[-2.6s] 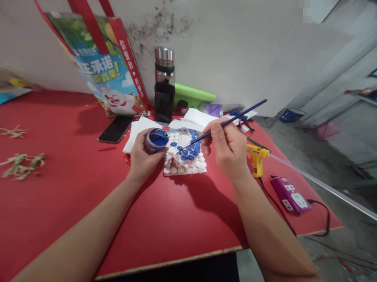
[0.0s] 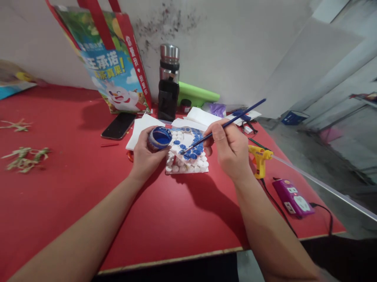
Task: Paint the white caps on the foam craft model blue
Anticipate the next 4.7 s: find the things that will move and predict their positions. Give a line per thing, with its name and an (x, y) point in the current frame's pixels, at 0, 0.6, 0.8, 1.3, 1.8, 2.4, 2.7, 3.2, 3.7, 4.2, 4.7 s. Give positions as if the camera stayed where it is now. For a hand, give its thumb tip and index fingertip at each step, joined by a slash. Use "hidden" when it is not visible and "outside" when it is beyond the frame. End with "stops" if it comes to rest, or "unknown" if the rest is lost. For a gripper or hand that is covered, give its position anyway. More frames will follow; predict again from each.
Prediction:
blue paintbrush: (223, 126) (226, 126) (232, 124) (227, 126) (227, 125) (229, 124) (227, 125) (227, 125) (224, 127) (225, 84) (211, 106)
right hand: (214, 123)/(209, 137) (214, 124)/(208, 138) (218, 123)/(210, 137) (216, 124)/(210, 138) (215, 123)/(209, 136) (215, 122)/(209, 135) (213, 123)/(207, 136) (213, 123)/(207, 136) (212, 125)/(206, 139) (202, 94)/(198, 120) (197, 103)/(197, 127)

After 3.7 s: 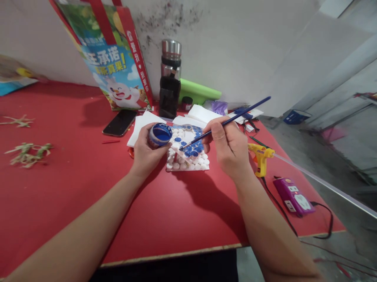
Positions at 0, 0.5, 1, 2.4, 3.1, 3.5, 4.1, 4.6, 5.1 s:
blue paintbrush: (226, 123) (228, 79) (212, 102) (207, 104) (211, 100) (210, 102) (205, 104) (209, 104) (209, 105)
right hand: (213, 122)/(207, 135) (204, 88)/(199, 116) (198, 98)/(198, 123) (190, 105)/(195, 124) (191, 104)/(196, 123) (189, 107)/(196, 127) (186, 109)/(193, 127) (191, 106)/(197, 126) (192, 104)/(197, 125)

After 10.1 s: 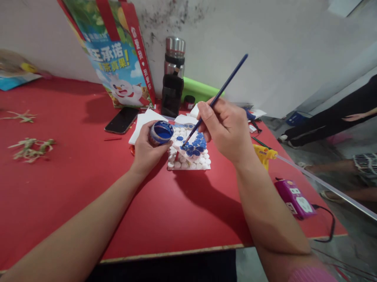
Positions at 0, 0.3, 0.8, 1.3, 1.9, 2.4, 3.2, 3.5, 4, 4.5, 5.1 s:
blue paintbrush: (216, 99) (218, 99) (218, 99) (214, 103) (213, 103) (213, 101) (213, 98) (209, 103) (253, 123) (211, 150) (208, 146)
right hand: (196, 100)/(202, 124) (197, 100)/(202, 123) (196, 100)/(204, 123) (195, 101)/(203, 125) (192, 102)/(202, 126) (190, 106)/(200, 127) (188, 108)/(199, 130) (185, 111)/(196, 131) (237, 114)/(231, 119) (186, 161)/(205, 139) (185, 160)/(202, 134)

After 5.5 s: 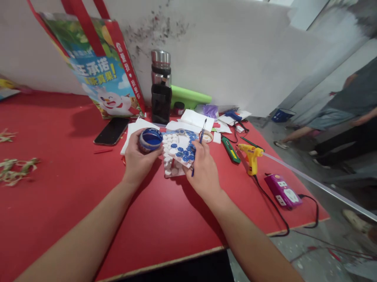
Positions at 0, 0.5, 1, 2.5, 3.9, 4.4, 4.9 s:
blue paintbrush: (199, 147) (224, 150) (223, 150) (258, 136) (219, 149) (255, 132) (269, 135)
small jar of blue paint: (150, 141) (153, 141) (154, 142) (178, 157) stops
foam craft model with white and blue caps: (179, 153) (195, 153) (192, 154) (192, 145) stops
left hand: (163, 147)/(149, 131) (166, 147)/(152, 132) (169, 150)/(152, 131) (186, 168)/(179, 147) (186, 167)/(183, 148) stops
right hand: (188, 163)/(191, 142) (206, 161)/(212, 146) (208, 161)/(213, 145) (268, 125)/(244, 136) (201, 152)/(204, 156) (249, 126)/(246, 134) (242, 134)/(242, 138)

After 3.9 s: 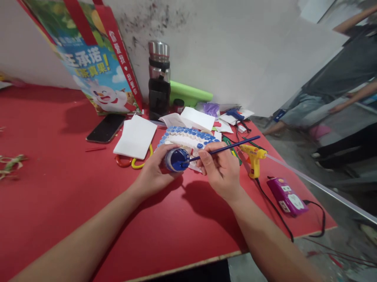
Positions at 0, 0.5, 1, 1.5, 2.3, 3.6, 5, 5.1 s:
blue paintbrush: (219, 150) (260, 132) (277, 136) (270, 135) (270, 138) (229, 101) (231, 100) (232, 99)
right hand: (198, 154)/(202, 158) (254, 126)/(250, 135) (246, 134)/(245, 139) (239, 134)/(240, 138) (238, 137)/(237, 141) (213, 108)/(220, 121) stops

